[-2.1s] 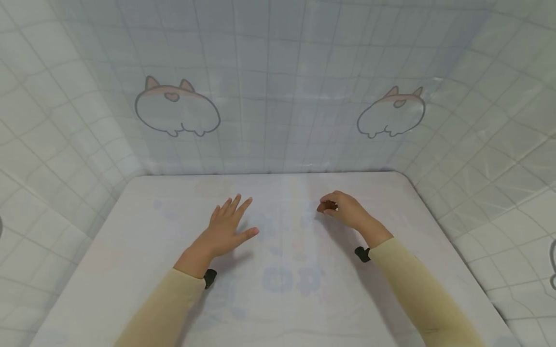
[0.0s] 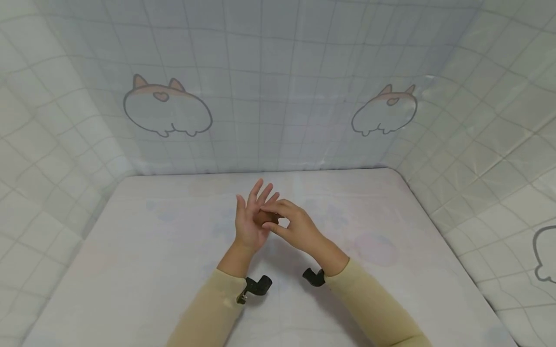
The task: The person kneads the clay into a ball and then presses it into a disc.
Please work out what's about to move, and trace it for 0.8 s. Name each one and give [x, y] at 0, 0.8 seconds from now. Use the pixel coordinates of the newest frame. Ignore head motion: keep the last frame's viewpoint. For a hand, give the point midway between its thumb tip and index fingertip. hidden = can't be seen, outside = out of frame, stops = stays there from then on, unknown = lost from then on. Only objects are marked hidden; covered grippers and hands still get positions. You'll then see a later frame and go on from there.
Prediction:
right hand: [255, 220] [261, 191]

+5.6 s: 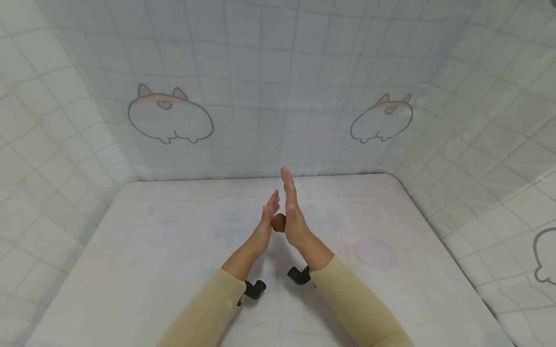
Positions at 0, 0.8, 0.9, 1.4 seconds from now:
brown clay lump: [279, 223] [273, 222] [271, 219] [266, 219]
right hand: [283, 188] [275, 189] [272, 191] [269, 199]

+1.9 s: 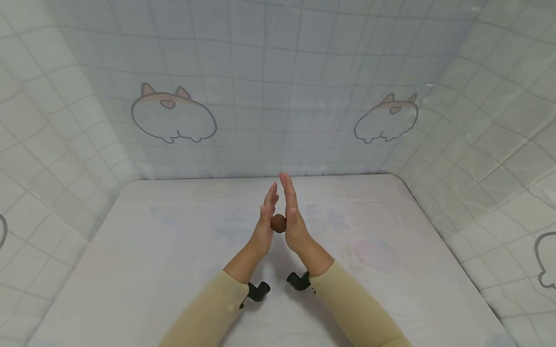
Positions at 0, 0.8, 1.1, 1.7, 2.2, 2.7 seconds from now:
brown clay lump: [278, 224] [274, 227] [278, 228] [285, 236] [278, 233] [273, 233]
left hand: [261, 194] [247, 188] [254, 187] [269, 208] [253, 198] [248, 189]
right hand: [281, 192] [274, 205] [280, 207] [281, 200] [274, 207] [271, 218]

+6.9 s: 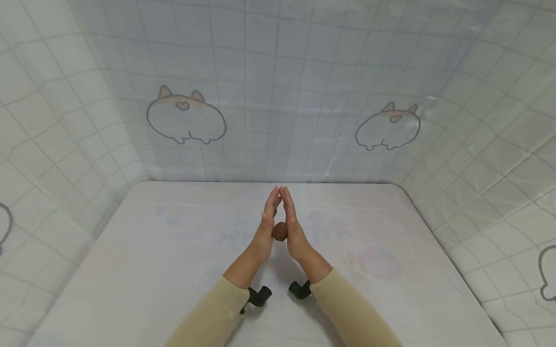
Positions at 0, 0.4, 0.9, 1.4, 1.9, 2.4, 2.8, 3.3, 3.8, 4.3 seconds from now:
left hand: [262, 201] [259, 195] [266, 205] [252, 192] [259, 199] unknown
right hand: [281, 204] [281, 206] [289, 195] [279, 206] [281, 208] [289, 199] [288, 198] [282, 204] [288, 200] [290, 192]

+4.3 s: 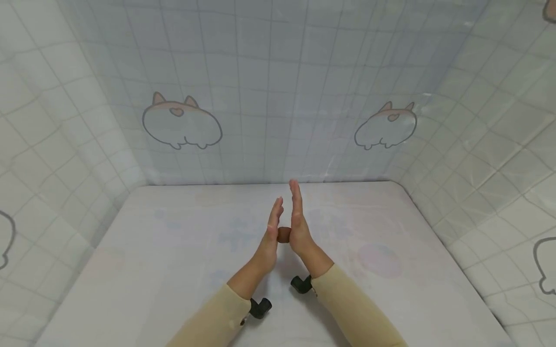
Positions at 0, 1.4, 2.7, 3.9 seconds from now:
left hand: [267, 211] [262, 204] [248, 200] [254, 205]
right hand: [289, 197] [285, 203] [273, 213] [279, 202]

